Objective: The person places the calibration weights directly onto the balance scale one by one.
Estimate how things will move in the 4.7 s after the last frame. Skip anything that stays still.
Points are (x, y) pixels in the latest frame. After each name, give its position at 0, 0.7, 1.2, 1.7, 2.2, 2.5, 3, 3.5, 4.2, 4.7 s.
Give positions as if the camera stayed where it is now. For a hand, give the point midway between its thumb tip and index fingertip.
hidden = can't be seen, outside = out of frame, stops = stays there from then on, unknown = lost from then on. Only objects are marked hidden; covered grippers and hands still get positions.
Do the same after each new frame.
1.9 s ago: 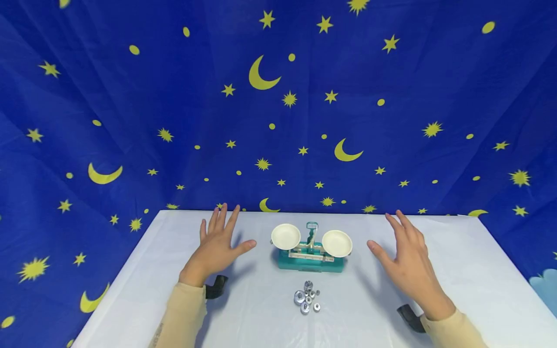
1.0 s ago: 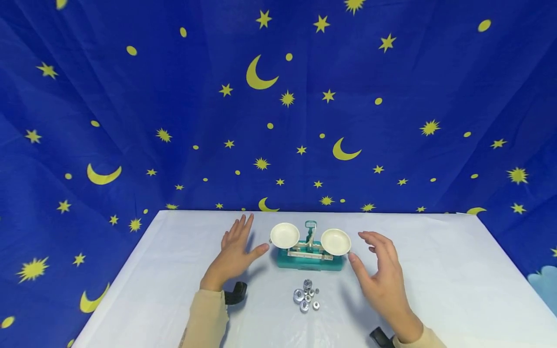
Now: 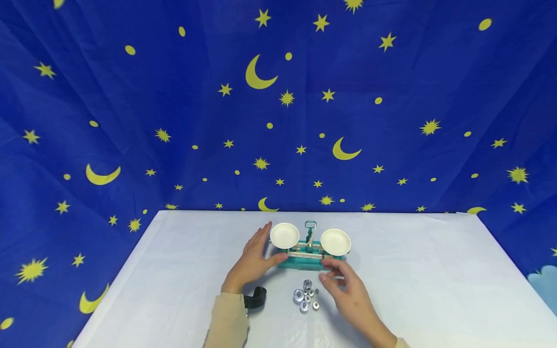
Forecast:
tiny silver calibration weight: (317, 291) (317, 291) (317, 291) (316, 291) (316, 291) (317, 290) (316, 289) (317, 283) (321, 262) (322, 254)
left hand: (276, 238) (280, 247) (282, 250) stops
right hand: (319, 267) (314, 279) (312, 289) (312, 292) (314, 292) (314, 291) (315, 289) (317, 284) (320, 266) (321, 257)

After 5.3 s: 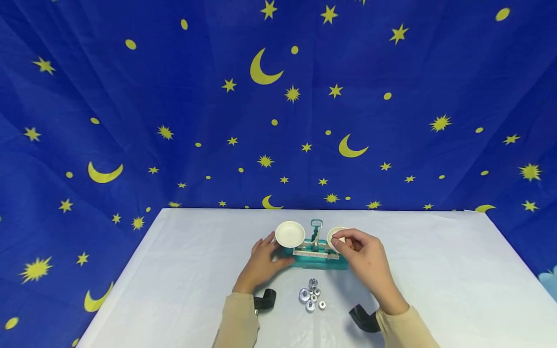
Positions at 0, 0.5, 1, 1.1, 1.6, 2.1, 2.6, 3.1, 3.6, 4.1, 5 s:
right hand: (332, 241) (331, 235) (334, 233) (335, 232) (336, 232) (337, 233) (337, 234) (338, 233) (328, 235) (318, 246) (304, 269)

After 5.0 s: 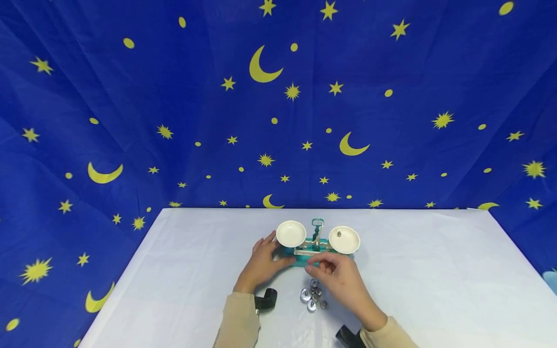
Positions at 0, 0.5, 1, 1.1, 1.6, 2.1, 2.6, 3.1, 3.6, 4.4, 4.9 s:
medium silver calibration weight: (314, 284) (314, 284) (314, 284) (314, 284) (314, 284) (315, 283) (314, 283) (314, 282) (315, 278) (322, 266) (331, 255)
right hand: (305, 268) (302, 276) (305, 281) (306, 282) (310, 284) (313, 284) (312, 283) (311, 281) (312, 278) (320, 267) (330, 256)

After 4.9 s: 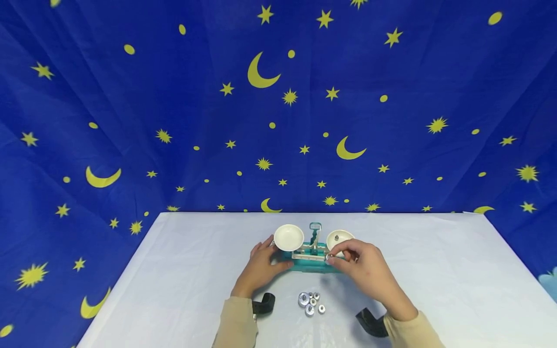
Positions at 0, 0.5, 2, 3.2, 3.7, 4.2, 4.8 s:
medium silver calibration weight: (329, 258) (335, 251) (344, 243) stops
right hand: (327, 259) (334, 251) (344, 243) (344, 238) (344, 237) (337, 241) (329, 247)

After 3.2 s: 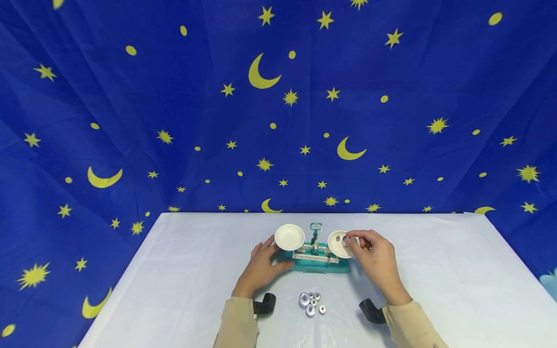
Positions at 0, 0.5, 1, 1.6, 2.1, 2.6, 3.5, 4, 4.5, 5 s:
right hand: (345, 239) (345, 237) (338, 241) (330, 247) (317, 258) (307, 268) (296, 279) (297, 288) (299, 295) (302, 302)

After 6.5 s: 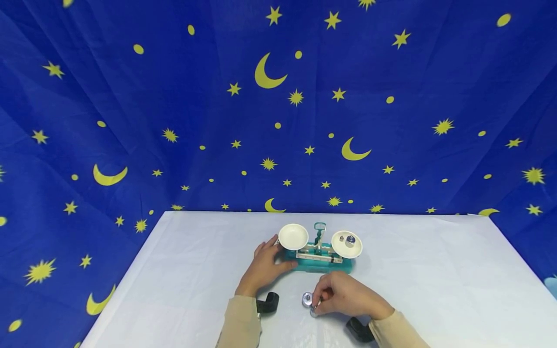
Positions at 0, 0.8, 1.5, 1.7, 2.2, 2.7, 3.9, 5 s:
medium silver calibration weight: (314, 310) (313, 304) (315, 294) (317, 289) (324, 277) (333, 268) (344, 253) (348, 250)
right hand: (312, 311) (311, 304) (314, 293) (317, 289) (326, 278) (335, 268) (345, 253) (348, 249)

